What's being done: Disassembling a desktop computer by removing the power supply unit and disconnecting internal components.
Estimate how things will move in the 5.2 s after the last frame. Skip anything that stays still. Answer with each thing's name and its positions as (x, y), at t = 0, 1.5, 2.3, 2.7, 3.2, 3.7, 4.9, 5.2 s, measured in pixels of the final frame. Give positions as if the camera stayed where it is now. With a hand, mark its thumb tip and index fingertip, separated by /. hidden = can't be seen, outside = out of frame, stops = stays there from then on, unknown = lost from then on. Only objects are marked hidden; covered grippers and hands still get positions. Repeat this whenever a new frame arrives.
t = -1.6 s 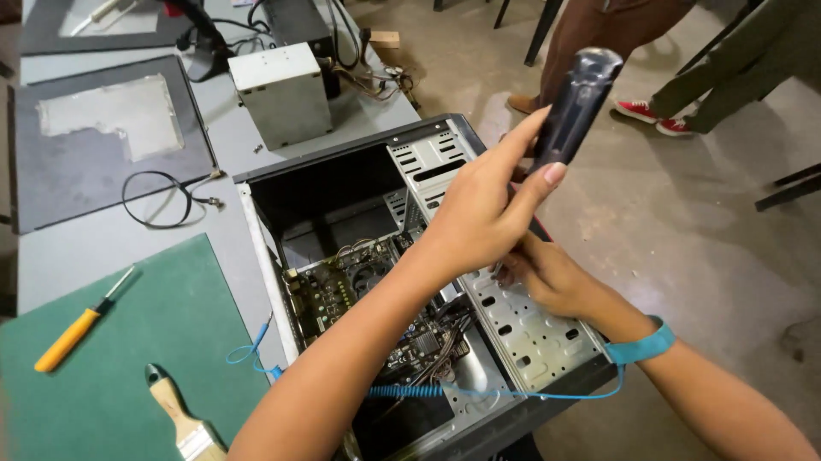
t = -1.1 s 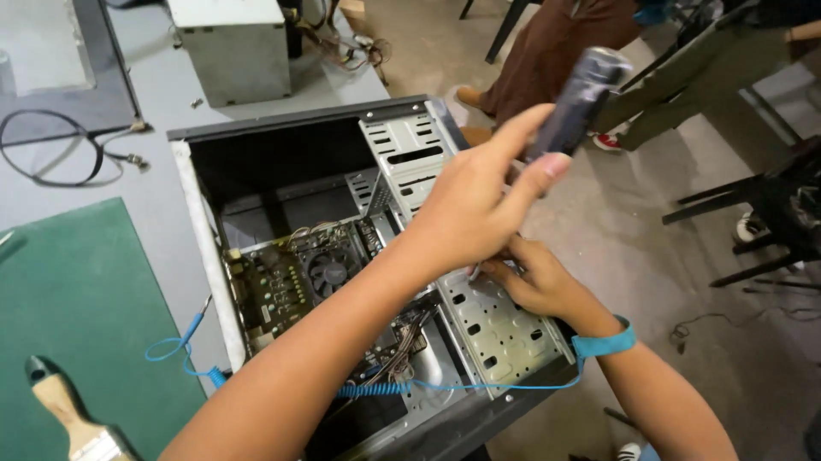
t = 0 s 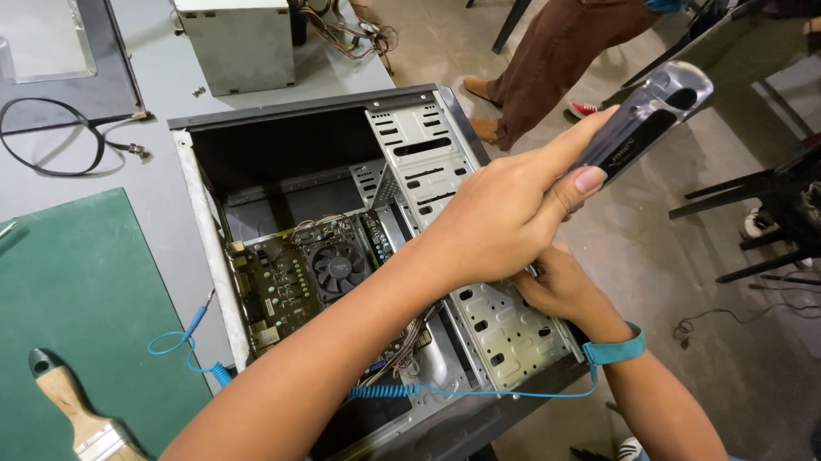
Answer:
large screwdriver with black and clear handle: (603, 156) (597, 185) (600, 178) (606, 191) (582, 159) (599, 197) (603, 197) (626, 196)
left hand: (594, 175)/(614, 108) (611, 232)/(605, 141) (558, 219)/(605, 147) (584, 245)/(605, 171) (594, 209)/(589, 146) (613, 247)/(610, 173) (605, 248)/(590, 199) (593, 244)/(583, 195)
right hand: (514, 262)/(512, 260) (661, 78)/(693, 78) (688, 131)/(716, 59) (691, 139)/(685, 106) (601, 164)/(760, 86) (676, 164)/(731, 122) (625, 143)/(707, 105) (669, 151)/(757, 112)

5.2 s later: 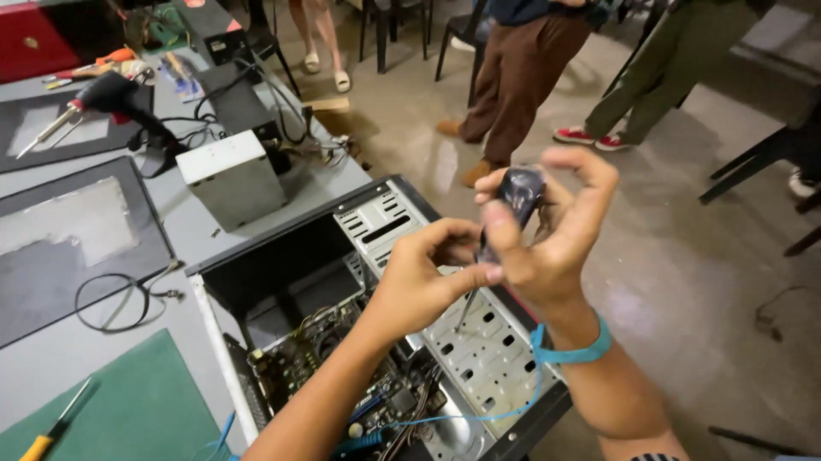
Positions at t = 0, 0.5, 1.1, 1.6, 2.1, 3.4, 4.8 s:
large screwdriver with black and clear handle: (498, 237) (493, 234) (492, 254) (479, 247) (474, 243) (518, 234) (601, 186)
left hand: (501, 277)/(486, 240) (495, 271)/(481, 249) (471, 251)/(482, 240) (505, 300)/(482, 248) (494, 286)/(451, 260) (458, 335)/(450, 320) (361, 310)/(361, 312)
right hand: (491, 205)/(540, 162) (490, 207)/(529, 154) (489, 215)/(530, 158) (452, 232)/(517, 161) (456, 225)/(534, 163) (554, 183)/(569, 160) (618, 65)/(578, 156)

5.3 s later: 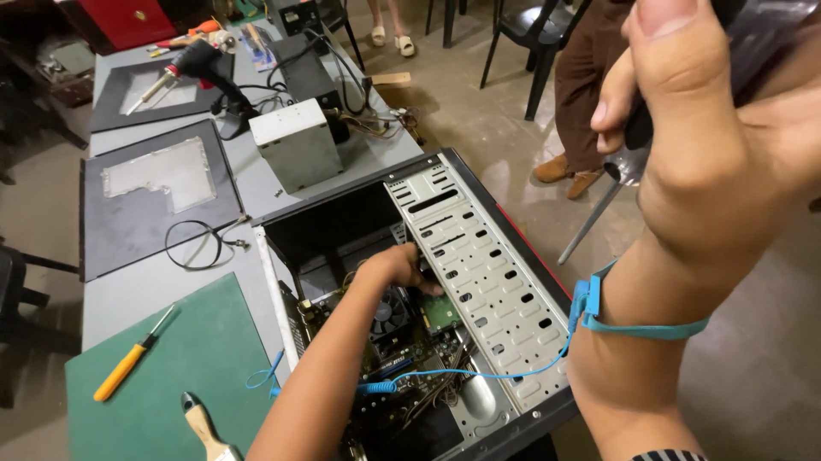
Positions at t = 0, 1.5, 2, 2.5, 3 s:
large screwdriver with black and clear handle: (641, 141) (445, 122) (339, 209) (300, 251) (296, 350)
hard disk drive: (439, 305) (326, 262) (222, 282) (207, 303) (167, 399)
left hand: (438, 296)/(427, 258) (307, 230)/(254, 257) (129, 273)/(54, 320) (67, 319)/(98, 369) (150, 389)/(192, 391)
right hand: outside/(650, 33) (358, 159)/(383, 87) (318, 246)/(338, 220) (263, 297)/(257, 258) (221, 429)/(197, 419)

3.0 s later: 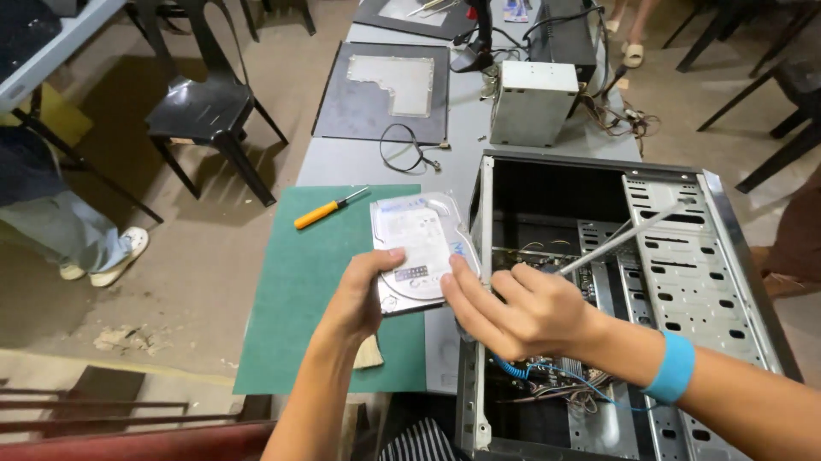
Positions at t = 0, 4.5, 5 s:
hard disk drive: (421, 251) (377, 165) (377, 165)
left hand: (404, 238)/(421, 258) (501, 374)/(467, 359) (437, 390)/(430, 406)

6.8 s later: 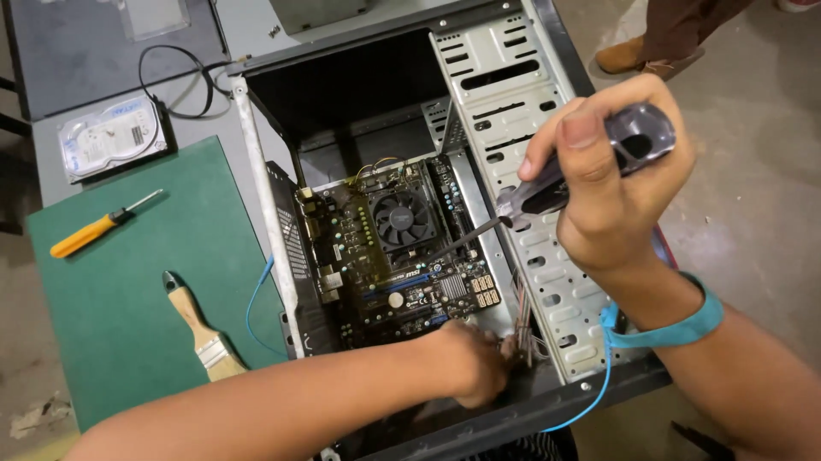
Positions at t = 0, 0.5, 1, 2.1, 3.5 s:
large screwdriver with black and clear handle: (539, 195) (547, 199) (527, 196) (524, 185) (275, 161)
bundle of thin multicolored case wires: (523, 327) (526, 342) (539, 345) (516, 384) (516, 384)
left hand: (481, 383)/(506, 356) (504, 372)/(526, 338) (526, 357)/(541, 330) (380, 190)/(378, 186) (175, 319)/(198, 337)
right hand: (571, 112)/(577, 128) (563, 129)/(573, 140) (515, 143)/(543, 144) (498, 134)/(520, 148) (494, 214)/(501, 136)

